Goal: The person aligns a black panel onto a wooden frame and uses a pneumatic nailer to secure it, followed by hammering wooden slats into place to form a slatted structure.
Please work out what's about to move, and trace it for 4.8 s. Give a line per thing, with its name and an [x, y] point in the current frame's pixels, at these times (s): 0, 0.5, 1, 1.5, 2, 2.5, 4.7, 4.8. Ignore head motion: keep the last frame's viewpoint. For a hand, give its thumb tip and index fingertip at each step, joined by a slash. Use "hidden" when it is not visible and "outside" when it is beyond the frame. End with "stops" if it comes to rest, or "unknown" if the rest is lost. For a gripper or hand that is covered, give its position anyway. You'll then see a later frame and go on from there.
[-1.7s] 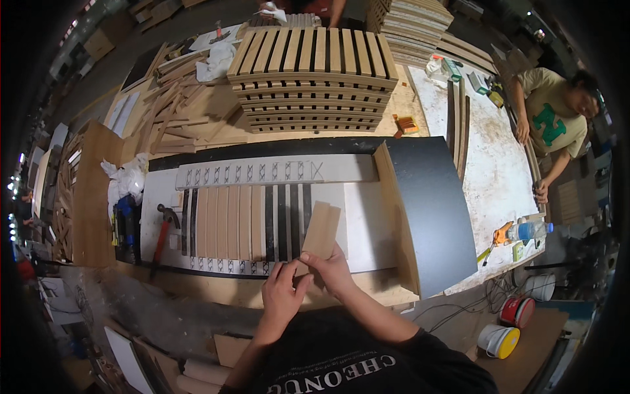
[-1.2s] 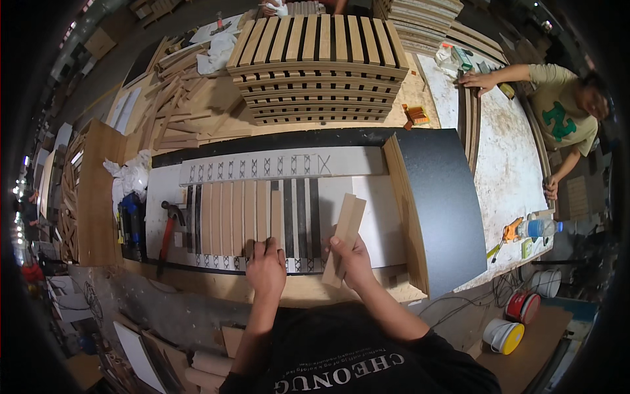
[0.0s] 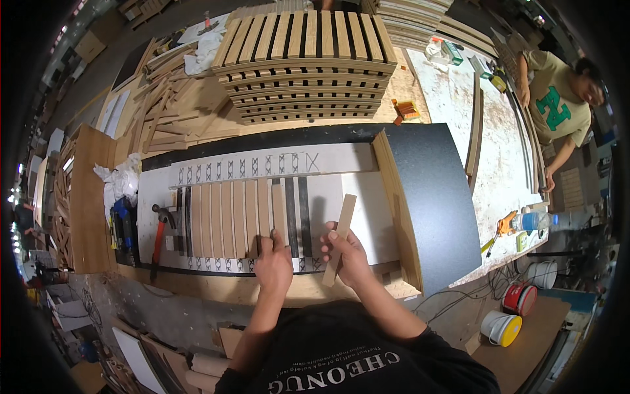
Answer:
wooden slat: [340, 239] [330, 236] [313, 235] [292, 221] stops
wooden slat: [340, 239] [339, 239] [331, 242] [343, 238] [336, 239] [311, 219] hidden hidden
left hand: [288, 250]/[275, 232] [319, 266]/[309, 247] [309, 259]/[301, 244] [297, 249]/[288, 230] [309, 255]/[303, 237] [313, 262]/[303, 239] [82, 226]/[84, 225] [84, 221]/[85, 219]
right hand: [332, 233]/[328, 225] [326, 237]/[322, 228] [317, 239]/[313, 229] [336, 231]/[333, 220] [343, 228]/[328, 219] [307, 223]/[319, 204] [321, 266]/[330, 254] [322, 268]/[332, 256]

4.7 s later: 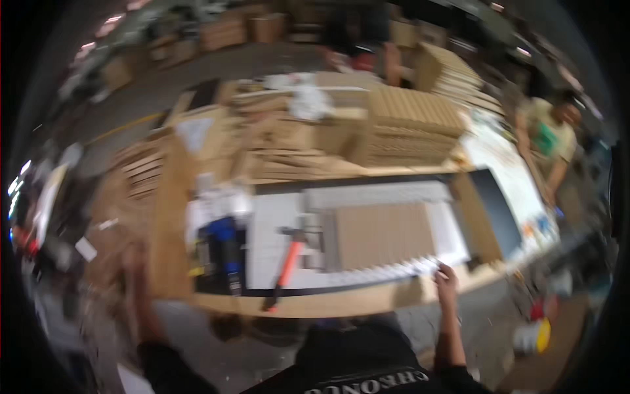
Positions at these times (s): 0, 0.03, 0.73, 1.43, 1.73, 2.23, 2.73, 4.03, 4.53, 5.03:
wooden slat: hidden hidden [239, 281] [357, 308] [346, 271] [337, 244] [335, 238] stops
wooden slat: hidden hidden [239, 281] [398, 274] [408, 262] [413, 257] [404, 265] [324, 245] [325, 239] [326, 239]
claw hammer with orange handle: [287, 264] [287, 264] [287, 264] [287, 264] [287, 264] [287, 264] [288, 268] [262, 266] stops
left hand: [135, 249]/[136, 249] [140, 244]/[140, 243] [250, 294]/[247, 294] [339, 317]/[344, 308] [337, 292]/[330, 281] [331, 264]/[325, 252] [316, 259]/[311, 244] [325, 277]/[320, 262] [319, 280]/[321, 259] [300, 268]/[290, 250]
right hand: [431, 271]/[435, 262] [432, 273]/[436, 264] [362, 291]/[362, 269] [372, 284]/[361, 266] [388, 269]/[386, 258] [414, 259]/[397, 261] [403, 265]/[393, 267] [338, 264]/[333, 247] [340, 276]/[331, 248] [346, 275]/[338, 245]

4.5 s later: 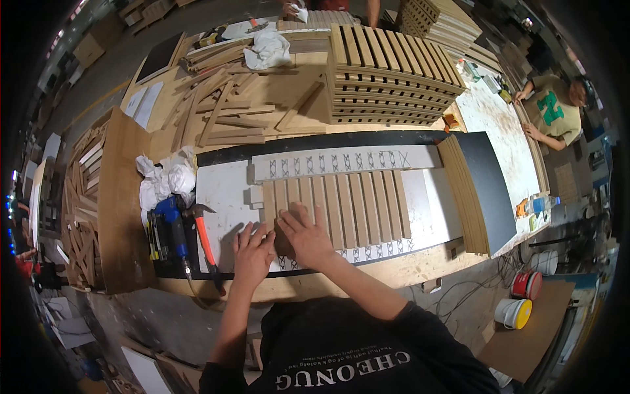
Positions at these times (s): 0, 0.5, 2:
white plastic glue bag: [182, 177] [182, 177] [301, 253]
left hand: [270, 258]/[271, 234] [247, 246]/[235, 226] [273, 252]/[304, 243]
right hand: [293, 253]/[282, 221] [300, 253]/[289, 218] [323, 272]/[346, 233]

